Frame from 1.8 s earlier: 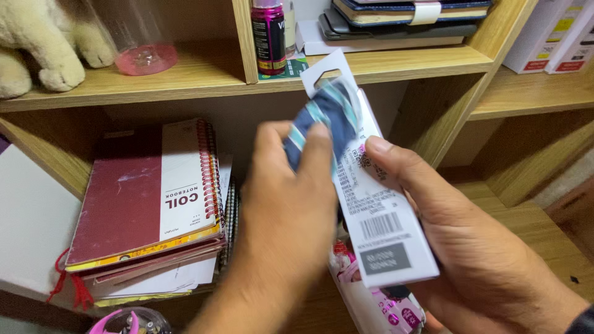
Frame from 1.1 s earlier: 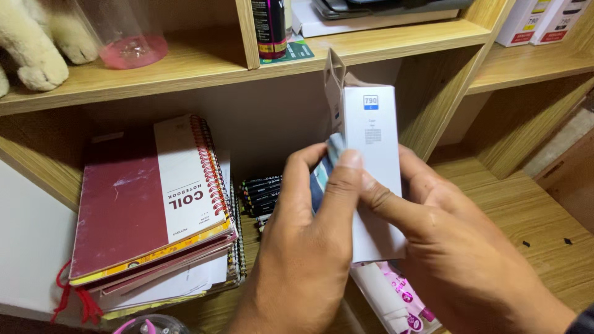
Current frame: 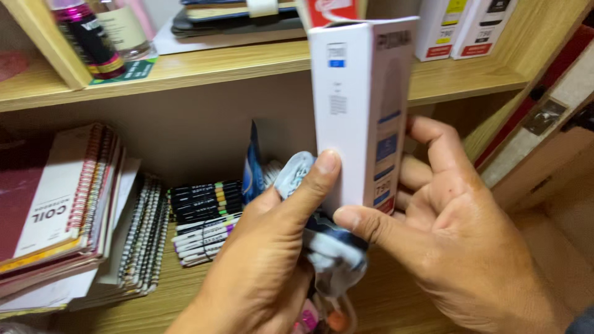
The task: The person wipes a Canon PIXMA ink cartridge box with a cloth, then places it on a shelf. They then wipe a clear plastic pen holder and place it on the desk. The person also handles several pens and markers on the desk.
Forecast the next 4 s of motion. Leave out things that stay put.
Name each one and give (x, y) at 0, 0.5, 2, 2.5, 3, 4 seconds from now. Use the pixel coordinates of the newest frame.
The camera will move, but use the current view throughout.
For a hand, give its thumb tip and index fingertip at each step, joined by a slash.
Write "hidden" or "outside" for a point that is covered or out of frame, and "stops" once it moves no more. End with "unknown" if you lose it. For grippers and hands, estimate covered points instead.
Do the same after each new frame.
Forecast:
Canon PIXMA cyan ink box: (362, 116) (488, 79) (470, 28) (472, 34) (457, 40) (445, 33)
blue striped cloth: (320, 227) (424, 148) (445, 131) (425, 157) (413, 151) (417, 146)
left hand: (328, 156)/(354, 170) (478, 111)/(449, 129) (460, 93)/(444, 62) (467, 62)/(440, 86) (438, 75)/(413, 92) (430, 75)/(410, 85)
right hand: (352, 213)/(377, 127) (455, 160)/(468, 100) (459, 87)/(463, 73) (481, 67)/(466, 79) (469, 78)/(464, 76) (454, 70)/(451, 83)

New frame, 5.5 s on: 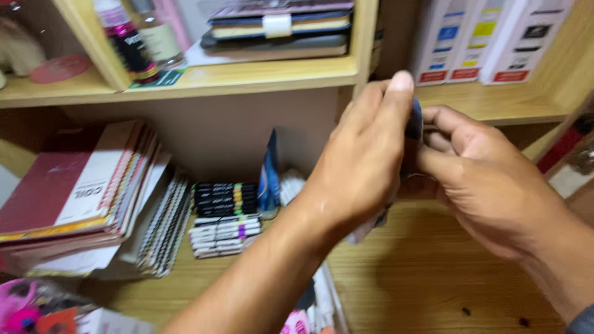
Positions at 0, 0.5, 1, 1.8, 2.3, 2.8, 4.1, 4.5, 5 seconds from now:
Canon PIXMA magenta ink box: (97, 323) (97, 323) (97, 323) (97, 323) (89, 331) (136, 297) (201, 227) (233, 232) (212, 239)
blue striped cloth: (408, 153) (254, 231) (174, 245) outside outside (1, 309) (94, 218) (108, 189) (127, 194)
left hand: (396, 83)/(406, 106) (239, 195)/(256, 194) (138, 214)/(167, 209) outside outside outside (87, 246)/(94, 193) (103, 210)/(114, 190) (122, 209)/(123, 191)
right hand: (406, 143)/(388, 126) (287, 195)/(279, 186) (258, 252)/(289, 220) outside/(72, 274) outside/(78, 319) (97, 248)/(103, 265) (145, 176)/(125, 210) (191, 170)/(175, 192) (175, 184)/(153, 214)

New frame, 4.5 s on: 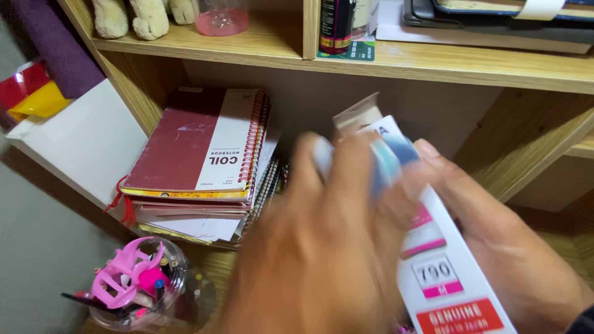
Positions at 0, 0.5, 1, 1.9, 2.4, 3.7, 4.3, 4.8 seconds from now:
Canon PIXMA magenta ink box: (427, 232) (395, 233) (411, 233) (411, 257) (415, 252) (415, 237) (404, 236) (395, 237)
blue striped cloth: (385, 165) (362, 172) (377, 167) (386, 196) (394, 207) (416, 247) (355, 193) (349, 180)
left hand: (399, 192)/(371, 167) (363, 189)/(346, 167) (383, 181)/(358, 167) (398, 205)/(391, 178) (409, 224)/(409, 185) (412, 283)/(416, 232) (370, 202)/(361, 170) (362, 185)/(354, 148)
right hand: (441, 156)/(390, 177) (408, 169)/(363, 197) (434, 183)/(388, 199) (430, 200)/(386, 213) (437, 195)/(390, 209) (423, 176)/(375, 197) (416, 178)/(371, 194) (411, 177)/(369, 196)

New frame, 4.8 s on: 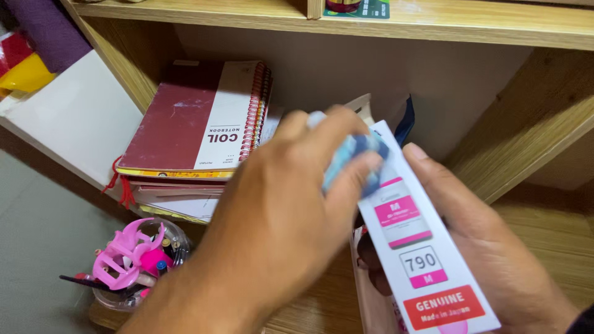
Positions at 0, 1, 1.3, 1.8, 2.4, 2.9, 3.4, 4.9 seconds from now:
Canon PIXMA magenta ink box: (405, 223) (430, 216) (433, 220) (443, 224) (439, 234) (445, 215) (437, 229) (452, 254)
blue striped cloth: (357, 160) (412, 187) (409, 154) (412, 123) (437, 134) (456, 208) (423, 168) (423, 227)
left hand: (372, 164)/(364, 124) (434, 204)/(429, 151) (424, 170)/(414, 122) (420, 125)/(397, 116) (462, 141)/(440, 102) (462, 263)/(462, 204) (440, 211)/(418, 165) (449, 249)/(436, 197)
right hand: (425, 157)/(378, 178) (447, 144)/(391, 159) (454, 143)/(396, 156) (466, 141)/(392, 162) (466, 146)/(397, 157) (470, 142)/(399, 163) (450, 159)/(392, 177) (485, 182)/(409, 216)

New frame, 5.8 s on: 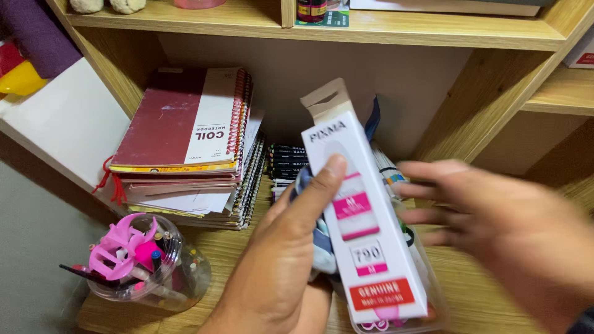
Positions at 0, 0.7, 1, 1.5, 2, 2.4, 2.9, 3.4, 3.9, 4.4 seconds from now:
Canon PIXMA magenta ink box: (358, 218) (352, 194) (334, 181) (333, 185) (331, 212) (331, 266) (354, 203) (394, 207) (395, 201) (379, 201)
blue striped cloth: (316, 227) (316, 204) (300, 194) (296, 190) (256, 145) (287, 100) (340, 172) (364, 125) (375, 159) (354, 193)
left hand: (335, 168)/(356, 159) (333, 146)/(353, 152) (315, 137)/(342, 145) (313, 137)/(334, 151) (270, 115)/(276, 128) (265, 21)/(297, 42) (359, 203)/(353, 149) (373, 157)/(377, 110) (363, 182)/(378, 141) (337, 221)/(366, 174)
right hand: (438, 163)/(405, 175) (397, 172)/(350, 196) (461, 142)/(401, 167) (447, 145)/(392, 176) (331, 174)/(310, 195) (339, 181)/(311, 191) (374, 173)/(340, 181) (417, 164)/(370, 183) (413, 162)/(371, 176) (401, 170)/(356, 187)

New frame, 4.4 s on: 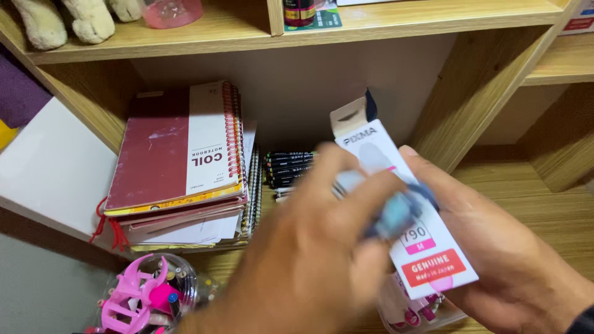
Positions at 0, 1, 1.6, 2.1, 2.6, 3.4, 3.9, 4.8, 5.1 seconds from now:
Canon PIXMA magenta ink box: (401, 202) (423, 206) (437, 201) (444, 196) (451, 210) (454, 188) (448, 199) (451, 175) (450, 186)
blue striped cloth: (390, 206) (453, 257) (463, 247) (471, 238) (441, 169) (475, 219) (413, 158) (439, 195) (410, 149)
left hand: (377, 239)/(398, 184) (479, 317)/(474, 269) (497, 308)/(486, 257) (487, 302)/(493, 258) (471, 204)/(465, 160) (527, 291)/(517, 245) (444, 162)/(419, 135) (468, 208)/(436, 178) (437, 146)/(411, 129)
right hand: (419, 168)/(373, 190) (433, 163)/(384, 186) (439, 154)/(391, 182) (456, 154)/(405, 179) (454, 158)/(404, 183) (458, 152)/(410, 178) (459, 141)/(406, 170) (460, 128)/(408, 156) (460, 128)/(404, 161)

